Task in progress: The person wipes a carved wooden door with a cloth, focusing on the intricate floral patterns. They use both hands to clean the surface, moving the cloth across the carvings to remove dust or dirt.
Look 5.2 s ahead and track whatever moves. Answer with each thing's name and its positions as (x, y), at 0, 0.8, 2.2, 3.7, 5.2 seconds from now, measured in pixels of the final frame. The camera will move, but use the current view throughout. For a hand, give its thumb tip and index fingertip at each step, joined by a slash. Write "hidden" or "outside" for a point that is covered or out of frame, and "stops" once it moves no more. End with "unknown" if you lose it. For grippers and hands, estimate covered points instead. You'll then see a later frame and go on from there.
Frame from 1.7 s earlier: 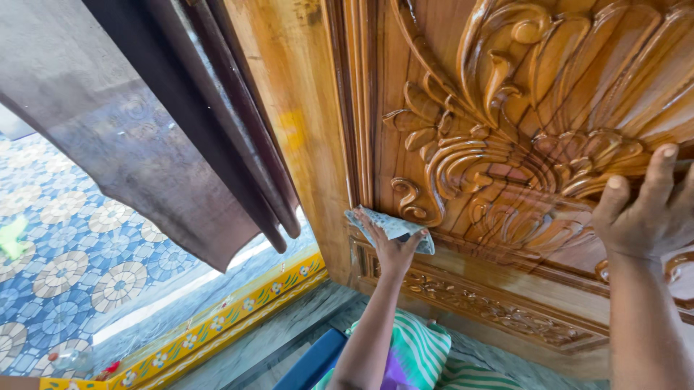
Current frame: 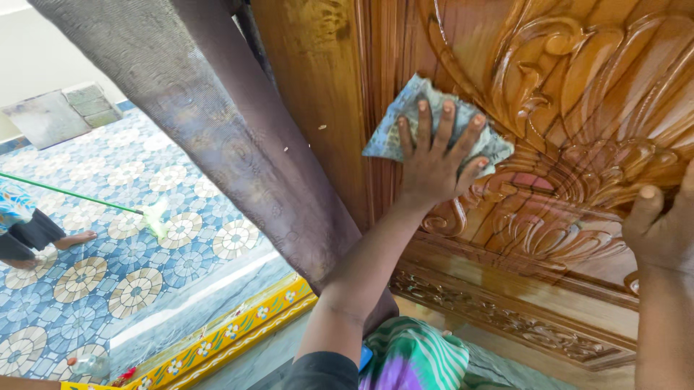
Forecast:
blue patterned cloth: (436, 131) (437, 231) (437, 195) (479, 182) (568, 90)
left hand: (492, 156)/(488, 107) (466, 253)/(469, 230) (463, 209)/(461, 183) (486, 184)/(487, 146) (436, 178)/(425, 145)

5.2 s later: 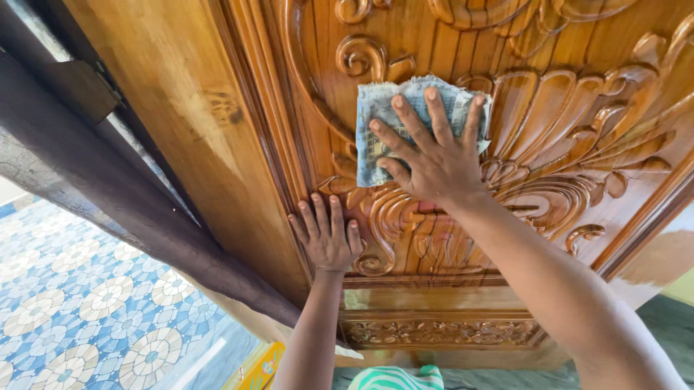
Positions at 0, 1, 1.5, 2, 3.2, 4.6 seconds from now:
blue patterned cloth: (420, 128) (629, 83) (465, 180) (400, 260) (536, 249) (405, 257)
right hand: (383, 164)/(374, 125) (621, 89)/(669, 36) (404, 206)/(422, 164) (359, 282)/(360, 259) (530, 241)/(574, 245) (397, 281)/(375, 266)

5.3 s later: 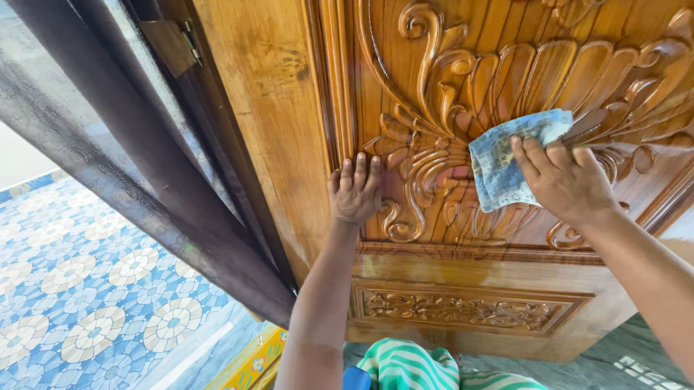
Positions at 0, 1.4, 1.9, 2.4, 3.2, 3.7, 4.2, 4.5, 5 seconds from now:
blue patterned cloth: (515, 158) (419, 206) (409, 223) (477, 116) (548, 111) (439, 134) (412, 245) (402, 208) (422, 96)
left hand: (379, 179)/(374, 158) (351, 176)/(352, 154) (352, 176)/(351, 153) (354, 178)/(352, 155) (362, 186)/(354, 161) stops
right hand: (525, 168)/(519, 139) (382, 231)/(378, 209) (406, 247)/(390, 231) (434, 145)/(470, 101) (517, 126)/(572, 83) (394, 170)/(395, 144) (399, 271)/(389, 250) (399, 232)/(392, 212) (400, 135)/(402, 77)

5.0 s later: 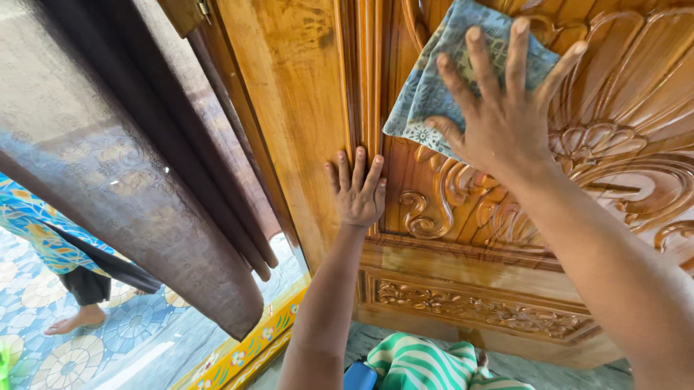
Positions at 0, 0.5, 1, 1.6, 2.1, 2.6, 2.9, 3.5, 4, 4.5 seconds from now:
blue patterned cloth: (466, 81) (493, 106) (600, 141) outside (649, 88) (517, 62) (509, 57) (679, 85) (664, 168) (534, 115)
left hand: (381, 178)/(379, 155) (384, 175)/(381, 152) (450, 169)/(439, 135) (465, 166)/(453, 133) (464, 167)/(454, 135) (467, 171)/(458, 140) (465, 171)/(457, 139) (457, 166)/(448, 135) stops
right hand: (433, 125)/(444, 57) (464, 137)/(476, 79) (596, 170)/(640, 116) (693, 120)/outside (620, 125)/(664, 82) (456, 124)/(448, 71) (445, 92)/(440, 44) (623, 115)/(657, 56) (633, 196)/(645, 151) (481, 156)/(503, 103)

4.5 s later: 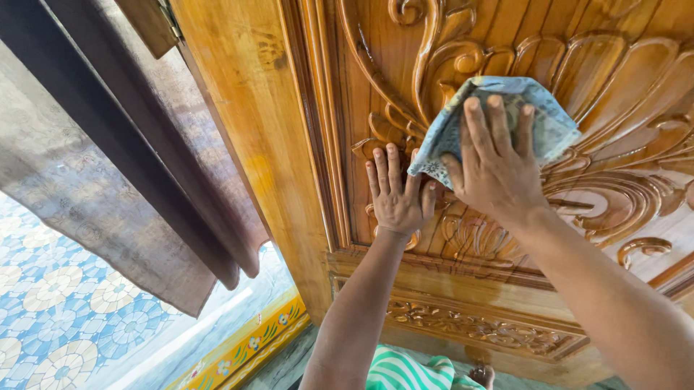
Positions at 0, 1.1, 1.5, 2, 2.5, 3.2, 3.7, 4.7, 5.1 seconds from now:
blue patterned cloth: (493, 130) (594, 254) (572, 276) (634, 208) (471, 162) (415, 256) (511, 244) (585, 179) (447, 192)
left hand: (428, 181)/(416, 153) (425, 182)/(412, 153) (426, 182)/(413, 153) (424, 182)/(411, 152) (397, 195)/(396, 164) (383, 205)/(388, 178) (383, 193)/(389, 173) (381, 193)/(387, 172) (374, 198)/(369, 166)
right hand: (448, 170)/(465, 120) (553, 266)/(584, 249) (534, 283)/(563, 267) (563, 216)/(607, 189) (414, 204)/(410, 165) (382, 273)/(380, 256) (462, 245)/(492, 229) (519, 180)/(557, 148) (395, 212)/(393, 182)

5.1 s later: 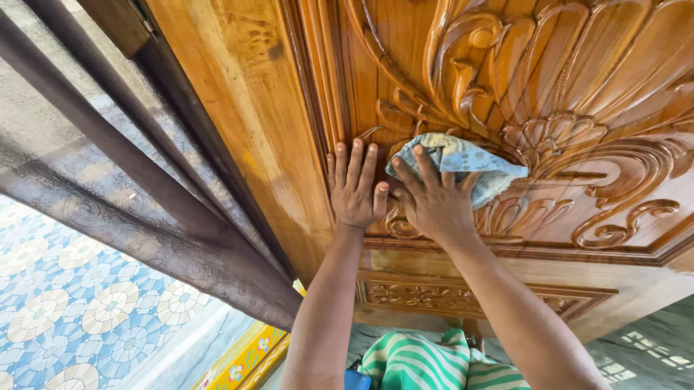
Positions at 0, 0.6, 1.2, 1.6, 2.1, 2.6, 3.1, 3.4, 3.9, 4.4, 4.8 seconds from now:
blue patterned cloth: (455, 168) (426, 233) (417, 221) (429, 199) (525, 160) (628, 190) (575, 234) (612, 218) (550, 145) (428, 191) (427, 229)
left hand: (380, 180)/(372, 145) (387, 178)/(372, 143) (390, 180)/(372, 142) (395, 186)/(372, 143) (384, 169)/(369, 136) (380, 167)/(358, 136) (378, 169)/(350, 139) (384, 170)/(358, 141) (379, 177)/(360, 146) (380, 183)/(368, 147) (390, 185)/(371, 150)
right hand: (401, 192)/(397, 160) (403, 261)/(386, 238) (403, 244)/(384, 226) (407, 225)/(389, 204) (489, 183)/(484, 150) (592, 197)/(631, 171) (545, 237)/(575, 229) (563, 211)/(629, 204) (490, 164)/(526, 124) (393, 220)/(388, 194) (409, 252)/(410, 232)

